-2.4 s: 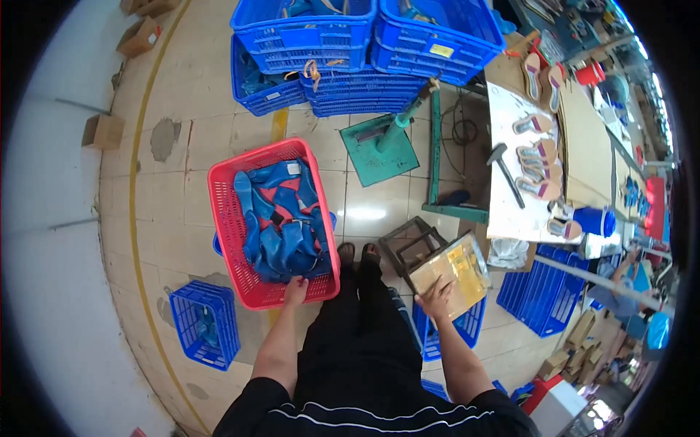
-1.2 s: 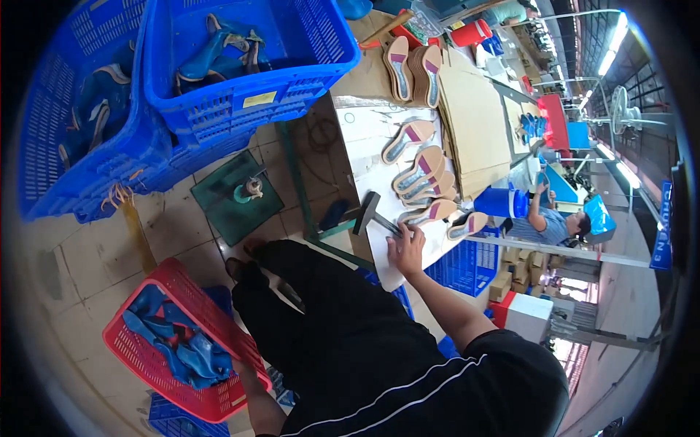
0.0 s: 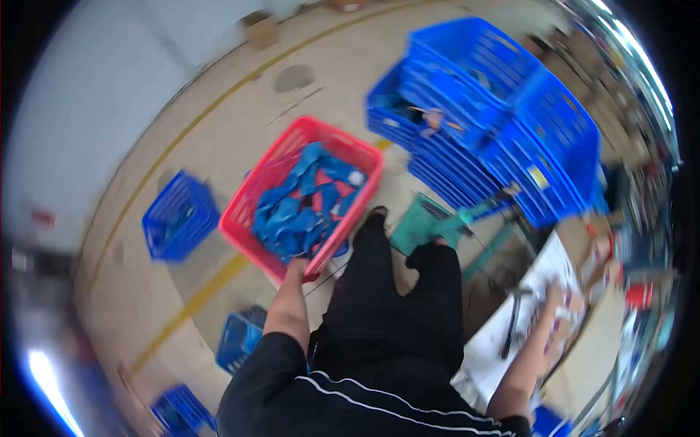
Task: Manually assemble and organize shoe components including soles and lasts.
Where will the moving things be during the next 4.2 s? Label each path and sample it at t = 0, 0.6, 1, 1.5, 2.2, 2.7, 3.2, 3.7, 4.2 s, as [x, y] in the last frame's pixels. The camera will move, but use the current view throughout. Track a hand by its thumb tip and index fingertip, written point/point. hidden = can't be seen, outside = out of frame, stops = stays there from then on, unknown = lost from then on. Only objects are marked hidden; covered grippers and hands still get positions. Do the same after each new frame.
tan insole with gray shank: [564, 300] [562, 278] [494, 229] [445, 258] [471, 233] [475, 226] [528, 282] [492, 325] [475, 324]
blue shoe last: hidden [267, 225] [271, 235] [276, 246] hidden hidden hidden hidden hidden
blue shoe last: hidden hidden hidden hidden [296, 260] [285, 241] [469, 189] [506, 162] [504, 150]
left hand: [325, 265]/[317, 262] [268, 260]/[269, 266] [228, 244]/[243, 252] [260, 249]/[265, 254] [297, 254]/[280, 258] [261, 240]/[262, 257] [433, 162]/[418, 181] [488, 140]/[469, 143] [384, 287]/[379, 288]
right hand: [551, 288]/[562, 285] [559, 283]/[556, 275] [494, 273]/[486, 257] [457, 284]/[452, 276] [458, 270]/[453, 260] [463, 261]/[472, 243] [501, 302]/[503, 291] [454, 337]/[461, 329] [445, 342]/[442, 346]

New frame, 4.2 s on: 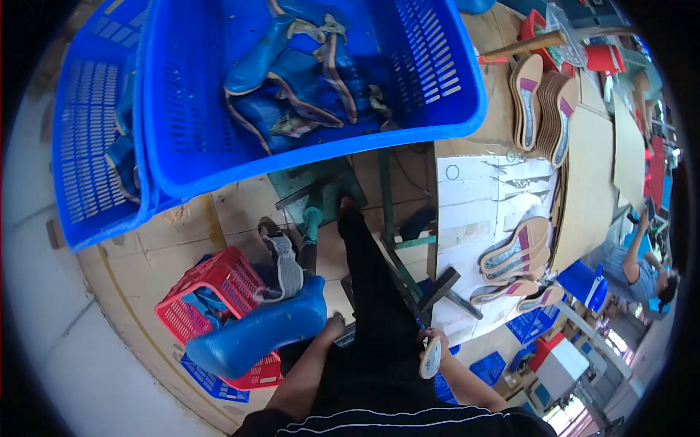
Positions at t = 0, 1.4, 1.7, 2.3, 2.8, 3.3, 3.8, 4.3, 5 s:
stool with taped seat: [366, 311] hidden hidden hidden hidden [307, 334] stops
tan insole with gray shank: [431, 355] [418, 327] [402, 305] [239, 311] [258, 298] [263, 314] [272, 325] [270, 318] [276, 312]
blue shoe last: [257, 331] [257, 331] [257, 331] [219, 326] [271, 328] [272, 342] [280, 354] [285, 357] [279, 343]
left hand: [350, 317]/[348, 316] [299, 279]/[297, 276] [273, 250]/[285, 238] [182, 322]/[186, 284] [204, 306]/[200, 290] [214, 325]/[205, 299] [252, 361]/[237, 330] [244, 358]/[234, 335] [254, 355]/[253, 338]
right hand: [425, 348]/[428, 344] [419, 333]/[427, 318] [402, 331]/[419, 306] [288, 319]/[265, 301] [311, 322]/[293, 279] [316, 325]/[301, 281] [332, 324]/[321, 275] [324, 319]/[311, 275] [344, 284]/[321, 263]

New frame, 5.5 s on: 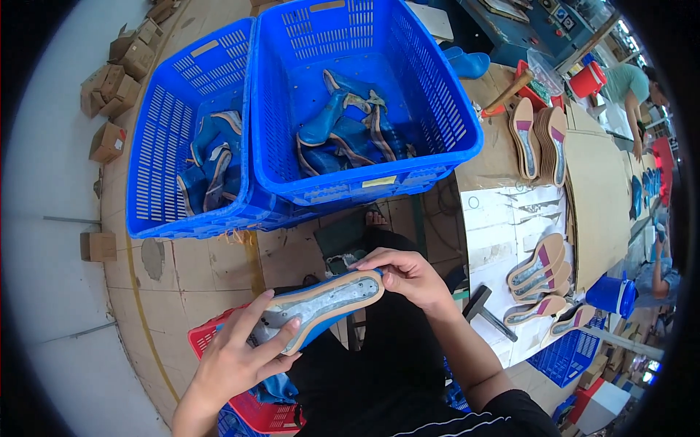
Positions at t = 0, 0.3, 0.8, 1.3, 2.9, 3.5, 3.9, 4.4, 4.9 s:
hammer: [490, 317] [490, 317] [490, 317] [492, 316] [417, 279] [434, 272] [425, 286] stops
tan insole with gray shank: [323, 306] [319, 305] [321, 307] [320, 306] [315, 306] [301, 321] [254, 280] [204, 228] [168, 182]
blue shoe last: [326, 324] [326, 325] [328, 323] [333, 304] [346, 278] [342, 287] [159, 194] [208, 139] [220, 168]
left hand: [294, 357]/[301, 326] [297, 359]/[304, 326] [295, 363]/[302, 327] [295, 357]/[304, 324] [295, 349]/[302, 313] [279, 341]/[272, 326] [152, 257]/[157, 236] [181, 177]/[175, 157] [163, 218]/[139, 202]
right hand: [382, 279]/[359, 267] [385, 280]/[361, 271] [390, 275]/[360, 250] [464, 299]/[474, 283] [409, 349]/[424, 329] [417, 285]/[420, 297] [409, 300]/[415, 309] stops

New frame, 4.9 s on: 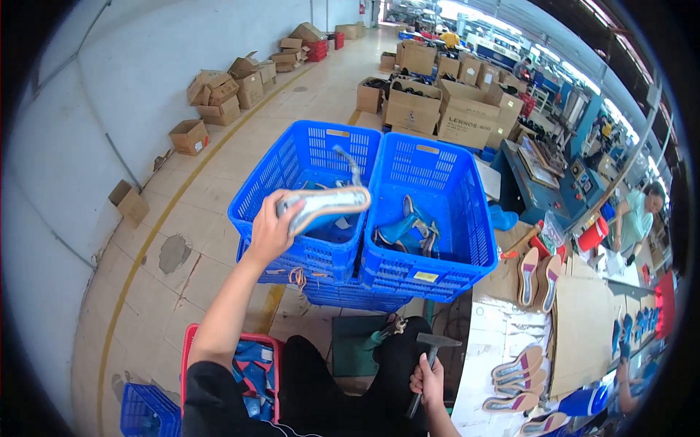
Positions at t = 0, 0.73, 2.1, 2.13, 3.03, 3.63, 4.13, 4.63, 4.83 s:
hammer: [429, 363] [430, 366] [423, 362] [424, 364] [415, 369] [475, 390] hidden hidden hidden
tan insole with gray shank: [325, 203] [315, 257] hidden hidden hidden hidden hidden hidden hidden
blue shoe last: [325, 221] [314, 277] hidden hidden hidden hidden hidden hidden hidden
left hand: [296, 221]/[304, 199] [291, 273]/[283, 268] [252, 396]/[242, 394] [253, 396]/[243, 394] [246, 407]/[243, 402] [246, 432]/[249, 431] [266, 429]/[266, 433] [279, 388]/[266, 393] [272, 390]/[269, 390]
right hand: [424, 355]/[426, 366] [425, 355]/[427, 366] [447, 344]/[437, 351] [448, 344]/[438, 351] [419, 359]/[421, 370] [474, 393]/[481, 391] [480, 387]/[497, 383] [484, 392]/[498, 386] [483, 393]/[497, 386]

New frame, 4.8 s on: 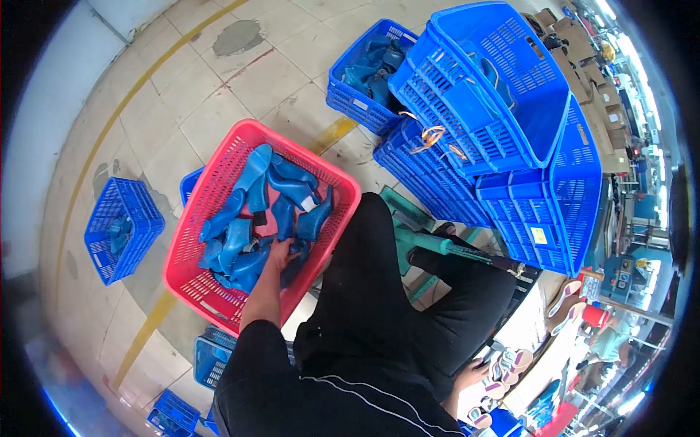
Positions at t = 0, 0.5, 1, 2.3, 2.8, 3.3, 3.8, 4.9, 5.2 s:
blue shoe last with white label: hidden hidden [222, 255] [378, 241] [481, 310] [517, 234] [517, 230] [539, 241] [534, 239]
tan insole with gray shank: [496, 385] [496, 385] [496, 385] [496, 385] [496, 385] [496, 385] [504, 370] [551, 268] [552, 261]
left hand: [290, 236]/[283, 233] [257, 258]/[255, 245] [233, 252]/[231, 247] [371, 260]/[366, 230] [510, 285]/[504, 266] [487, 180]/[498, 210] [524, 195]/[524, 186] [522, 217]/[519, 211] [521, 220]/[518, 209]
right hand: [482, 359]/[492, 361] [481, 359]/[490, 362] [483, 358]/[491, 362] [472, 326]/[490, 313] [505, 325]/[517, 309] [544, 273]/[533, 260] [475, 375]/[488, 365] [548, 290]/[552, 297] [538, 300]/[556, 269]

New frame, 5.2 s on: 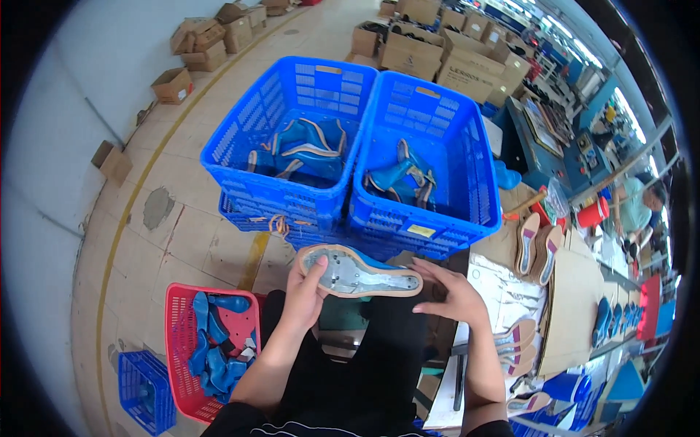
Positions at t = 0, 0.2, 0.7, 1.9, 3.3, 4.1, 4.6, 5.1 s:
hammer: [459, 374] [459, 374] [459, 374] [459, 374] [460, 362] [466, 299] [425, 300] [456, 286]
blue shoe last with white label: [363, 259] [364, 262] [371, 265] [364, 267] [369, 276] [359, 283] [361, 279] [369, 282]
tan insole with gray shank: [360, 276] [365, 277] [395, 281] [385, 282] [391, 298] [374, 311] [373, 306] [384, 302]
left hand: [321, 259]/[323, 249] [317, 262]/[313, 244] [328, 303]/[359, 276] [334, 308]/[354, 284] [335, 317]/[357, 294] stops
right hand: [415, 307]/[416, 264] [405, 302]/[407, 265] [403, 300]/[405, 267] [421, 276]/[403, 266] [454, 380]/[468, 377] [453, 318]/[452, 324] [425, 318]/[430, 319] [468, 311]/[461, 314]

